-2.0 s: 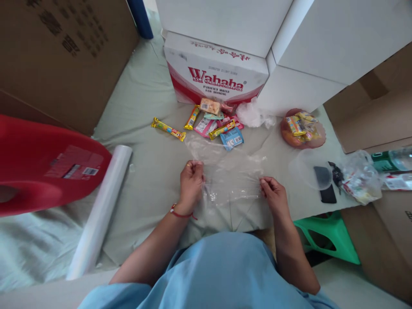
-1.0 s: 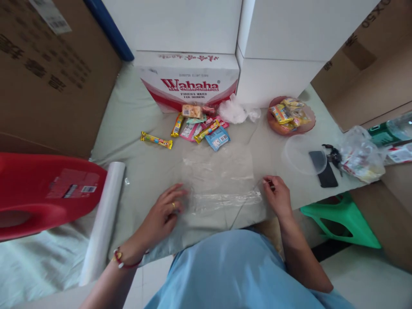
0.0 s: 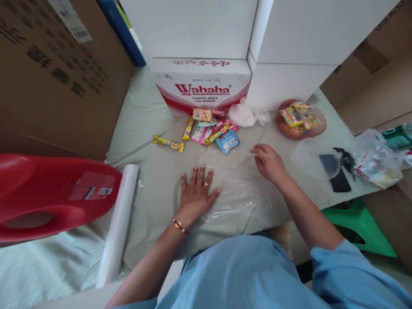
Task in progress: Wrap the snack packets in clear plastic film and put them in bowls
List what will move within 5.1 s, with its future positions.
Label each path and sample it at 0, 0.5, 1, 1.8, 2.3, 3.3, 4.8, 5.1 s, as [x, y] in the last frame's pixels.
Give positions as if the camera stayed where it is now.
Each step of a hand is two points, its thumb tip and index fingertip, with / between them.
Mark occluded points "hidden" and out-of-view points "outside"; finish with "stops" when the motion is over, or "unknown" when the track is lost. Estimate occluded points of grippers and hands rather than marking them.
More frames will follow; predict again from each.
clear plastic film sheet: [233, 187] [237, 197] [237, 197] [238, 192] [232, 181] [234, 180] [239, 185] [230, 188]
blue snack packet: [227, 142] [241, 139] [228, 185] [239, 185] [239, 185] [237, 182] [231, 184] [230, 185]
left hand: [217, 189]/[212, 171] [218, 195]/[213, 177] [218, 195]/[212, 176] [207, 225]/[211, 218] [202, 181]/[199, 190] [229, 190]/[239, 180] [215, 180]/[216, 176] [204, 189]/[206, 187]
right hand: [257, 157]/[248, 151] [243, 145]/[240, 132] [234, 189]/[227, 176] [263, 219]/[256, 216] [255, 168]/[252, 169] [241, 161]/[237, 150] [237, 191]/[225, 190] [241, 197]/[227, 190]

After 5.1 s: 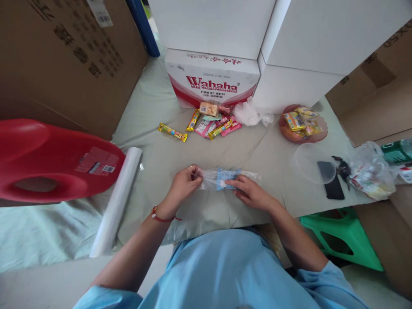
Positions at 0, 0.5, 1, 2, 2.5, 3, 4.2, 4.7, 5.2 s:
clear plastic film sheet: [227, 179] [236, 176] [235, 176] [220, 171] [220, 186] [323, 115] [306, 130] stops
blue snack packet: [227, 179] [228, 173] [227, 174] [220, 171] [219, 186] [323, 115] [306, 130] stops
clear plastic film sheet: hidden hidden hidden hidden hidden hidden [254, 114] [220, 162] [217, 170]
crumpled bunch of plastic film: [249, 113] [249, 113] [249, 113] [249, 113] [249, 113] [249, 113] [237, 113] [243, 117] [243, 117]
left hand: [202, 179]/[204, 177] [237, 191]/[239, 178] [232, 194]/[237, 178] [210, 200]/[215, 201] [225, 185]/[224, 183] [196, 191]/[197, 191] [212, 164]/[217, 168] [212, 166]/[205, 150] [212, 163]/[212, 166]
right hand: [236, 191]/[223, 183] [247, 185]/[242, 180] [245, 177]/[246, 180] [222, 179]/[222, 172] [228, 187]/[223, 182] [330, 115]/[327, 113] [255, 119]/[254, 123] [224, 159]/[229, 164] [227, 161]/[232, 168]

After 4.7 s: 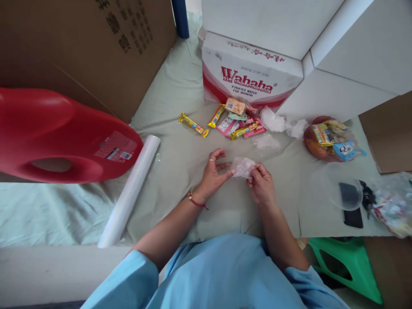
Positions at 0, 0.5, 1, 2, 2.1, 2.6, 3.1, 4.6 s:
clear plastic film sheet: [243, 167] [238, 175] [237, 178] [231, 172] [232, 175] [238, 174] [243, 177] [238, 182]
left hand: [237, 172]/[227, 152] [236, 168]/[232, 169] [234, 176]/[232, 163] [226, 159]/[221, 163] [227, 161]/[219, 159] [233, 169]/[233, 167] [230, 167]/[229, 169] [202, 172]/[190, 169]
right hand: [249, 166]/[252, 171] [253, 169]/[253, 176] [241, 177]/[241, 173] [240, 180]/[240, 177] [238, 175]/[238, 177] [249, 173]/[247, 177] [262, 174]/[260, 178] [286, 170]/[287, 174]

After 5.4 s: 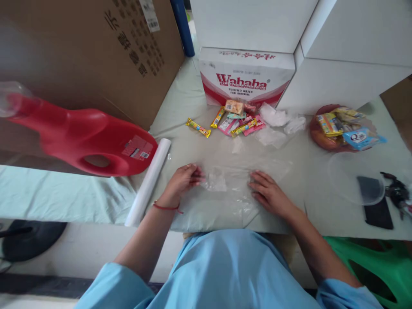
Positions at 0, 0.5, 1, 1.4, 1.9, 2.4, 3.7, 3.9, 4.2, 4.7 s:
clear plastic film sheet: [232, 185] [249, 178] [242, 188] [229, 187] stops
mint green snack packet: [236, 116] [236, 116] [236, 116] [236, 116] [236, 116] [236, 116] [236, 116] [229, 181] [230, 178] [230, 178]
left hand: [202, 166]/[201, 171] [236, 166]/[239, 159] [216, 185]/[217, 169] [209, 177]/[213, 164] [205, 180]/[208, 165] stops
right hand: [255, 193]/[247, 188] [239, 204]/[230, 194] [281, 180]/[274, 176] [263, 146]/[260, 140] [266, 127]/[263, 125] [268, 120]/[267, 118] [248, 185]/[250, 190] [238, 188]/[231, 179] [240, 153]/[234, 148] [254, 118]/[256, 117]

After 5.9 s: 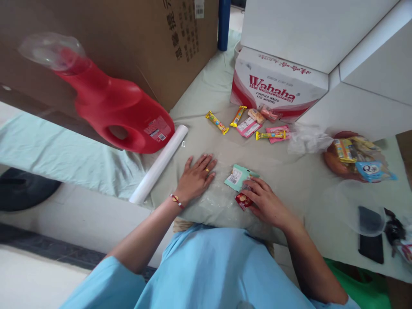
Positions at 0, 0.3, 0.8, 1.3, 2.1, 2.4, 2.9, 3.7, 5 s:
clear plastic film sheet: [232, 189] [232, 189] [232, 189] [232, 189] [237, 177] [232, 175] [233, 175] [232, 172] [233, 181]
mint green snack packet: [239, 178] [239, 178] [233, 177] [240, 179] [240, 179] [240, 180] [243, 184] [237, 187] [233, 185]
small red snack packet: [243, 200] [255, 188] [236, 176] [240, 178] [242, 175] [241, 175] [243, 177] [238, 176] [234, 180]
left hand: [213, 174]/[217, 161] [212, 182]/[214, 166] [212, 183]/[213, 168] [204, 189]/[208, 173] [211, 167]/[209, 171] [207, 162]/[205, 157] [238, 183]/[246, 176] [228, 185]/[240, 179] [220, 181]/[220, 181]
right hand: [250, 203]/[239, 191] [259, 193]/[251, 185] [238, 188]/[234, 171] [251, 201]/[249, 180] [270, 177]/[266, 178] [256, 176]/[249, 173] [251, 163]/[249, 156] [243, 188]/[237, 193] [243, 190]/[228, 187]

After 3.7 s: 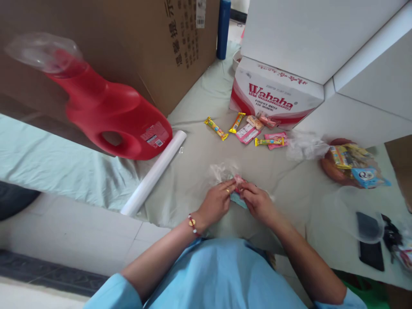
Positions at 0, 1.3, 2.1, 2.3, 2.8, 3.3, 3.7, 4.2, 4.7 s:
clear plastic film sheet: [232, 179] [235, 189] [244, 190] [242, 187] [231, 183] [240, 195] [292, 182] [343, 155] [354, 155]
mint green snack packet: [238, 195] [233, 192] [236, 187] [237, 187] [230, 184] [240, 195] [292, 182] [343, 155] [354, 155]
small red snack packet: [238, 183] [234, 187] [236, 183] [235, 182] [228, 184] hidden hidden hidden hidden
left hand: [229, 193]/[240, 186] [220, 188]/[220, 189] [238, 200]/[244, 186] [237, 200]/[245, 187] [214, 209]/[223, 206] [232, 197]/[229, 185] [226, 199]/[226, 196] [192, 202]/[195, 201] [191, 204]/[196, 202]
right hand: [244, 196]/[238, 201] [244, 198]/[229, 194] [261, 191]/[261, 192] [251, 179]/[253, 183] [222, 193]/[227, 180] [246, 184]/[237, 186] [299, 180]/[295, 177] [355, 150]/[352, 151] [303, 151]/[303, 149]

